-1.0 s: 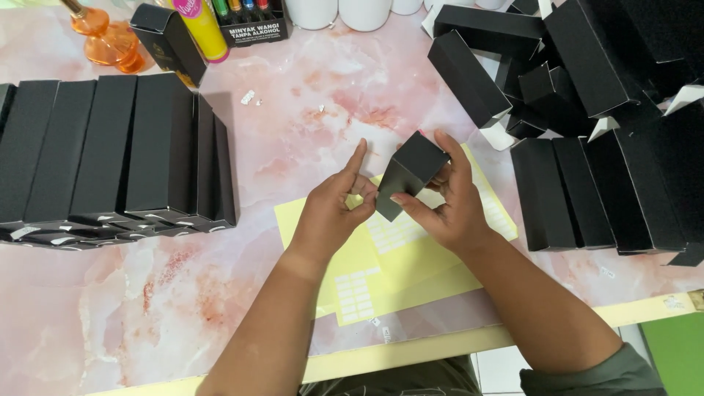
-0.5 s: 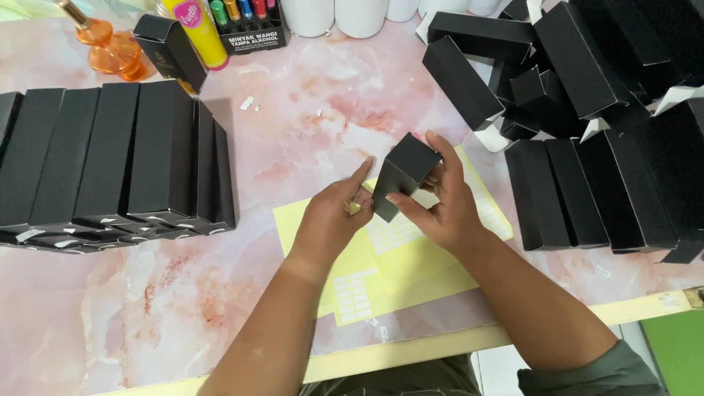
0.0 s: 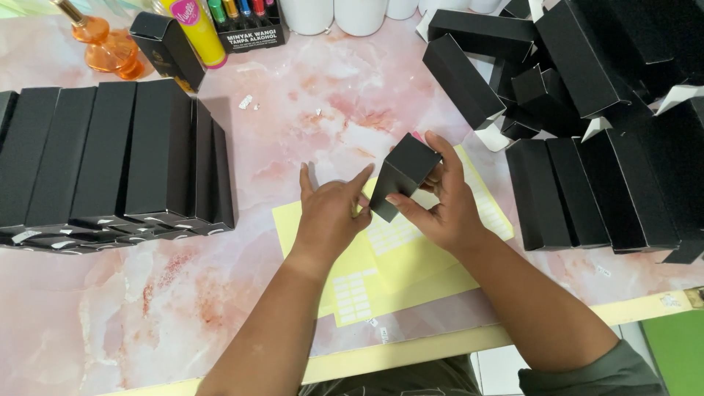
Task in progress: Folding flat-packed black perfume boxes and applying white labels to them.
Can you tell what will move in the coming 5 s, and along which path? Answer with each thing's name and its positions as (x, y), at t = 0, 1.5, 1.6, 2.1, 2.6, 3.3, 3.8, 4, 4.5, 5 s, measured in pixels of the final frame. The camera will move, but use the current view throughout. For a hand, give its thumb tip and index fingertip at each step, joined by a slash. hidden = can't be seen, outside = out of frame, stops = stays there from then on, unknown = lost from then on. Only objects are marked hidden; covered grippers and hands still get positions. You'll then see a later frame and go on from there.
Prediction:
long black perfume box: (404, 176) (347, 160) (353, 179) (392, 172) (404, 173) (396, 181) (384, 181) (386, 174) stops
left hand: (363, 214)/(368, 169) (380, 205)/(314, 139) (336, 180)/(241, 137) (357, 191)/(313, 129) (328, 168)/(345, 132) (369, 187)/(369, 178) (349, 174)/(341, 161) (349, 176)/(330, 154) (374, 193)/(345, 187) (363, 180)/(346, 168)
right hand: (396, 201)/(434, 139) (394, 194)/(385, 155) (405, 184)/(388, 164) (419, 183)/(421, 161) (425, 174)/(435, 155) (412, 182)/(415, 163) (401, 202)/(405, 191) (412, 203)/(443, 112) (418, 175)/(427, 170) (409, 181)/(428, 135)

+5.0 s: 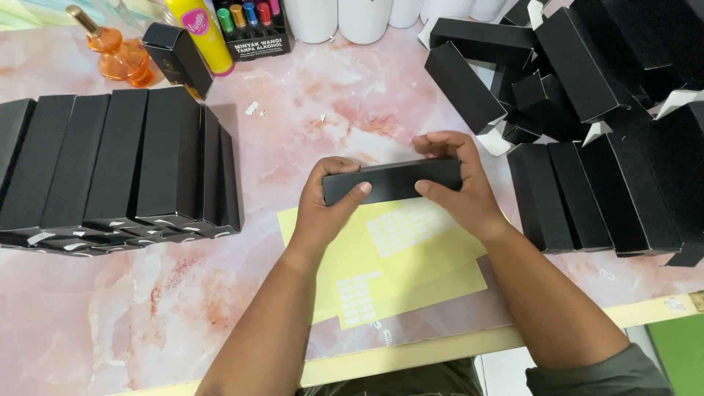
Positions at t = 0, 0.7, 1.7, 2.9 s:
long black perfume box: (392, 181) (397, 187) (397, 184) (407, 179)
left hand: (366, 185)/(350, 173) (386, 199)/(365, 184) (396, 213)/(368, 152) (382, 199)/(375, 183)
right hand: (412, 185)/(429, 140) (422, 169)/(422, 159) (388, 228)/(420, 145) (406, 204)/(433, 173)

